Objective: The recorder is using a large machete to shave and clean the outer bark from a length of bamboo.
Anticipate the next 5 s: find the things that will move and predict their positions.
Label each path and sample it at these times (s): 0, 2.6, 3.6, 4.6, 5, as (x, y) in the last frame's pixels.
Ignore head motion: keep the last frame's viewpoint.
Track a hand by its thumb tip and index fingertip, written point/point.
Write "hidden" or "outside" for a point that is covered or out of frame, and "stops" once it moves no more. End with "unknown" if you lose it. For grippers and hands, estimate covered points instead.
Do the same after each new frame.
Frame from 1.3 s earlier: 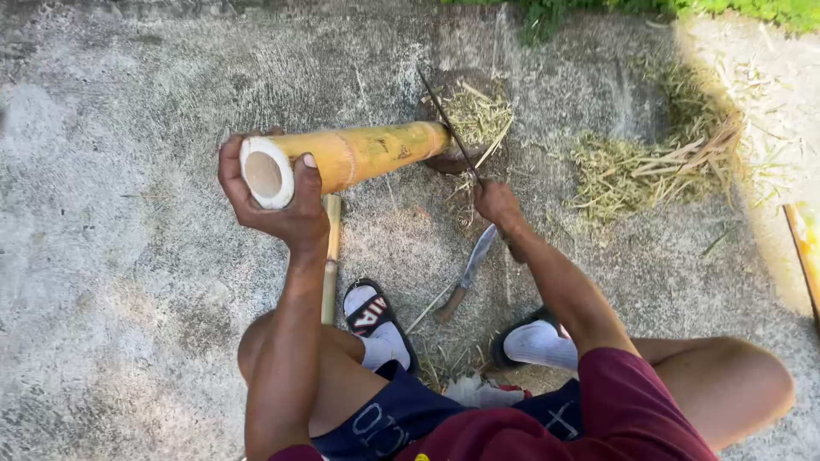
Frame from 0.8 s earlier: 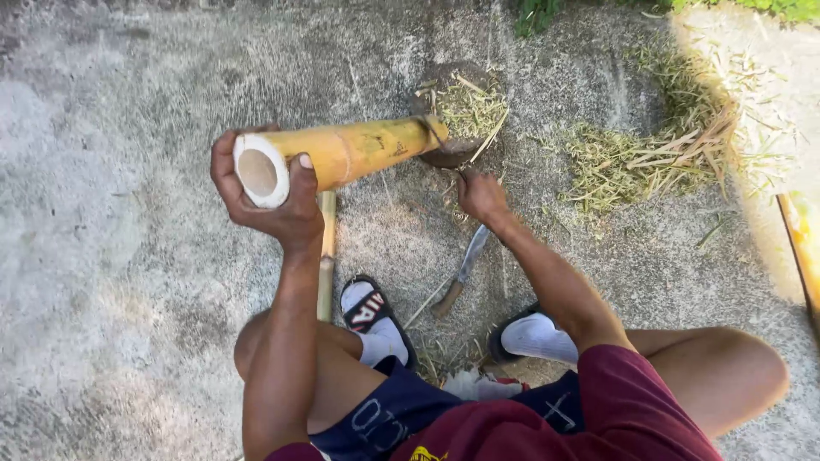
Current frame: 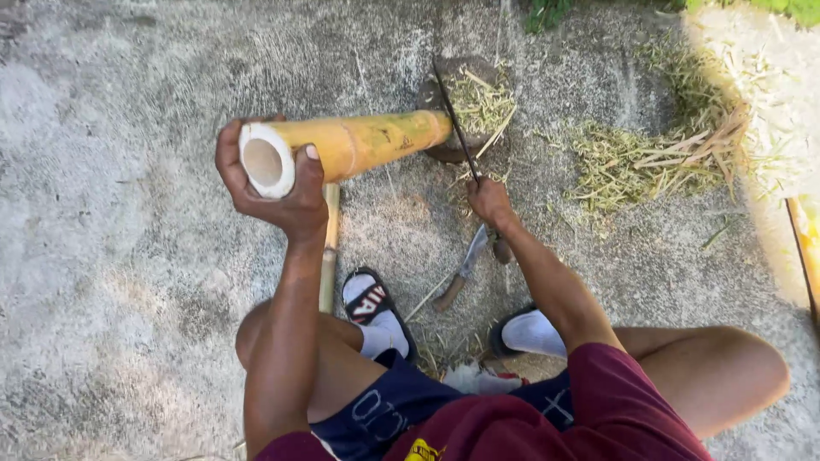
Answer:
large dark machete: (459, 133) outside (443, 135) (454, 136) (443, 131)
left hand: (304, 151)/(235, 124) (318, 153)/(247, 113) (287, 152)/(224, 119) (291, 157)/(231, 126) (297, 159)/(239, 132)
right hand: (471, 180)/(477, 186) outside (469, 199)/(476, 188) (471, 188)/(474, 197) (469, 186)/(468, 190)

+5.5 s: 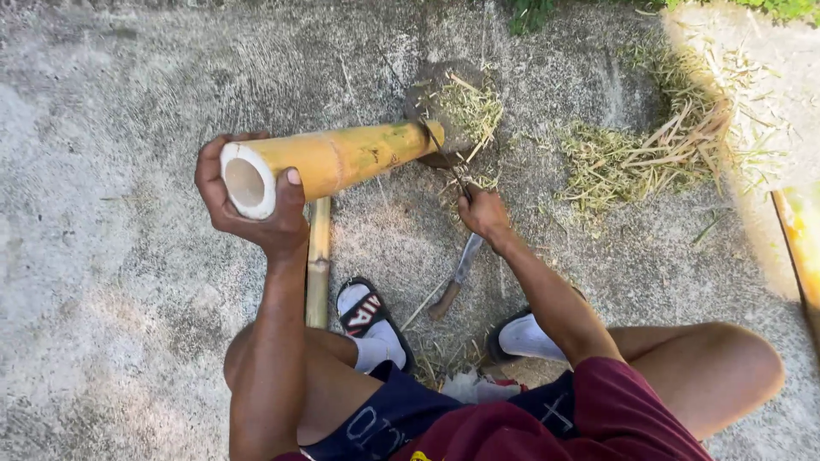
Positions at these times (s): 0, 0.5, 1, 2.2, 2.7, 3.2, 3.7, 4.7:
thick yellow bamboo tube: (333, 160) (336, 159) (332, 160) (343, 168) (342, 171) (343, 170) (348, 175) (349, 181)
large dark machete: (438, 145) (448, 141) (440, 146) (454, 144) (439, 143) (454, 138) (437, 138) (445, 148)
left hand: (287, 171)/(220, 139) (292, 181)/(227, 141) (290, 184)/(224, 141) (309, 211)/(246, 154) (315, 211)/(255, 154) (323, 221)/(269, 162) (334, 226)/(280, 168) (339, 234)/(294, 173)
right hand: (461, 199)/(466, 195) (467, 191)/(470, 194) (467, 195)/(471, 198) (472, 188)/(477, 192) (469, 194)/(472, 200) (480, 193)/(478, 201) (477, 191)/(476, 195) (478, 198)/(479, 202)

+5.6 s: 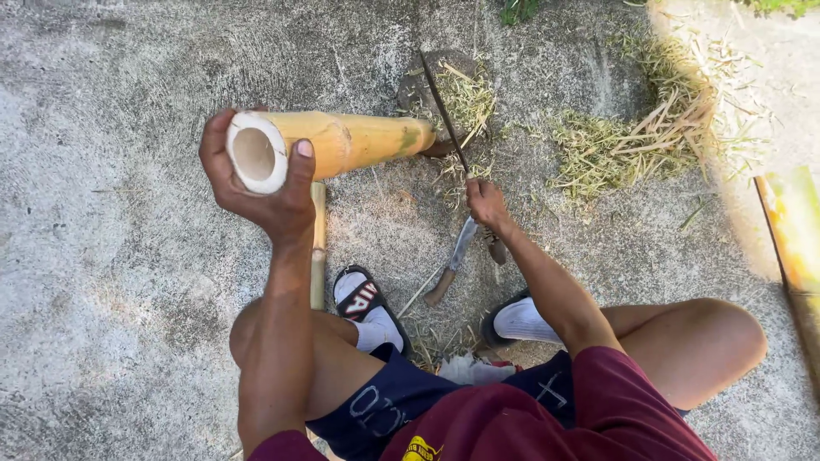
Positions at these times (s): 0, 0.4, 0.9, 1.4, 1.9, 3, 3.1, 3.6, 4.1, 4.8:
thick yellow bamboo tube: (334, 143) (335, 147) (332, 150) (335, 144) (334, 147) (330, 145) (330, 146) (343, 154) (345, 176) (400, 198)
large dark machete: (452, 133) (433, 134) (434, 136) (434, 134) (434, 129) (428, 135) (431, 137) (463, 183) (459, 165) (396, 193)
left hand: (300, 145)/(227, 114) (291, 156)/(219, 135) (290, 160)/(218, 142) (297, 157)/(221, 137) (299, 154)/(224, 137) (302, 145)/(224, 128) (303, 142)/(220, 126) (334, 170)/(248, 96) (330, 175)/(260, 138) (372, 213)/(326, 172)
right hand: (469, 176)/(466, 196) (450, 170)/(455, 188) (456, 163)/(458, 192) (455, 171)/(457, 188) (452, 165)/(454, 189) (447, 184)/(449, 204) (447, 187)/(449, 195) (469, 235)/(463, 219) (485, 221)/(472, 223) (433, 247)/(431, 258)

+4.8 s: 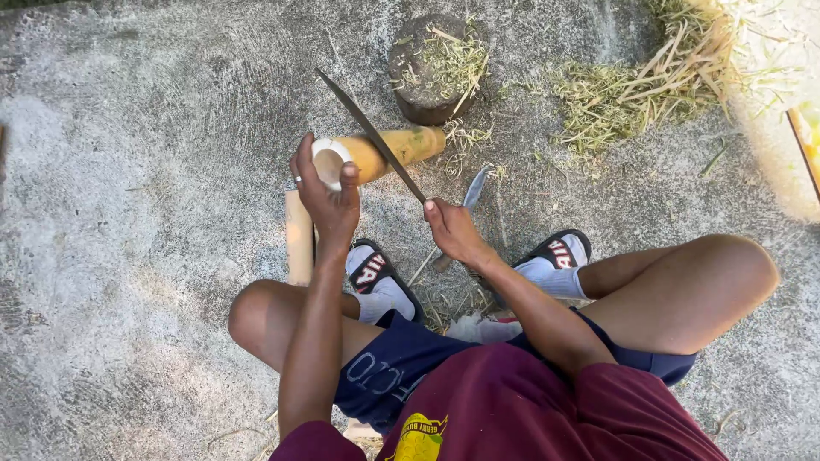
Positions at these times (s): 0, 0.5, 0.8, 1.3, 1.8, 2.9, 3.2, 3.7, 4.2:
large dark machete: (388, 155) (388, 155) (378, 163) (377, 161) (416, 157) (405, 145) (399, 137) (368, 147) (401, 141)
left hand: (349, 166)/(310, 136) (368, 192)/(331, 166) (379, 194)/(340, 166) (380, 194)/(342, 164) (381, 189)/(341, 162) (358, 153)/(323, 129) (362, 157)/(328, 139) (371, 162)/(332, 140) (372, 163)/(339, 141)
right hand: (428, 204)/(431, 217) (423, 205)/(428, 222) (416, 210)/(423, 221) (415, 210)/(422, 218) (441, 197)/(444, 220) (432, 190)/(436, 212) (424, 185)/(425, 209) (416, 198)/(419, 211) (427, 182)/(430, 206)

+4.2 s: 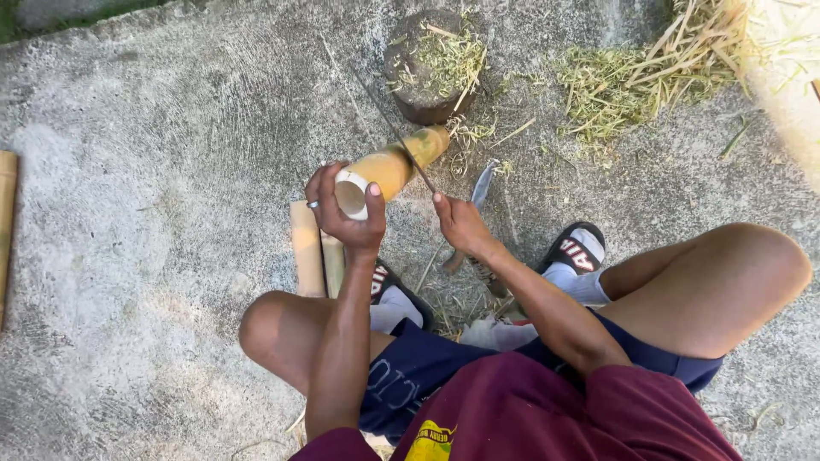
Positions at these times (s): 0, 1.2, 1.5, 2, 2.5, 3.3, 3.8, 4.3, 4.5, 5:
large dark machete: (406, 150) (412, 157) (386, 157) (385, 157) (389, 155) (397, 155) (404, 150) (409, 158) (451, 161) (407, 145)
left hand: (373, 185)/(339, 163) (371, 182)/(334, 167) (367, 179)/(326, 166) (368, 178)/(332, 166) (363, 176)/(327, 161) (356, 179)/(324, 160) (358, 173)/(323, 156) (351, 171)/(317, 158) (350, 174)/(318, 162) (347, 171)/(312, 162)
right hand: (435, 191)/(441, 214) (440, 194)/(444, 212) (422, 207)/(427, 219) (424, 205)/(431, 221) (423, 205)/(427, 217) (426, 194)/(435, 212) (432, 190)/(436, 205) (433, 193)/(438, 208) (466, 186)/(472, 199) (432, 181)/(439, 205)

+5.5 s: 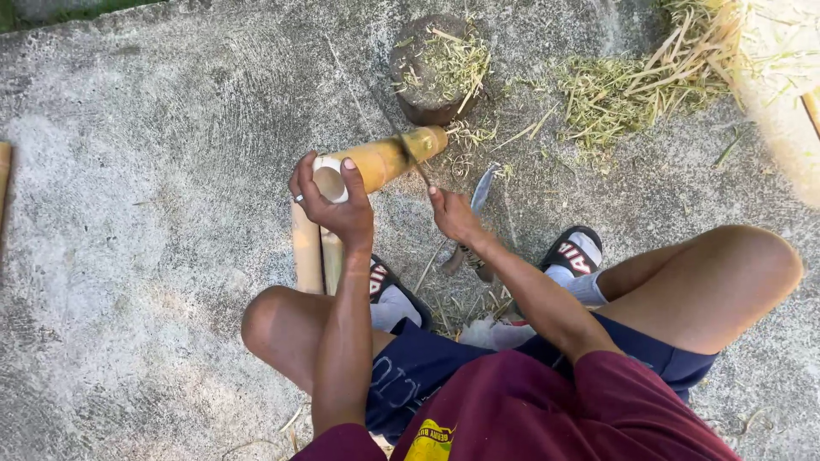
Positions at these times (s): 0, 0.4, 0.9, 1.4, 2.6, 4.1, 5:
large dark machete: (410, 154) (423, 156) (428, 160) (410, 156) (434, 158) (419, 156) (417, 154)
left hand: (346, 162)/(313, 153) (347, 160)/(313, 151) (349, 159)/(315, 150) (350, 162)/(316, 153) (341, 166)/(307, 159) (358, 173)/(334, 164) (355, 176)/(331, 162)
right hand: (434, 184)/(438, 207) (444, 188)/(447, 213) (449, 196)/(453, 212) (436, 199)/(442, 217) (450, 178)/(455, 203) (440, 192)/(444, 213) (439, 192)/(442, 214)

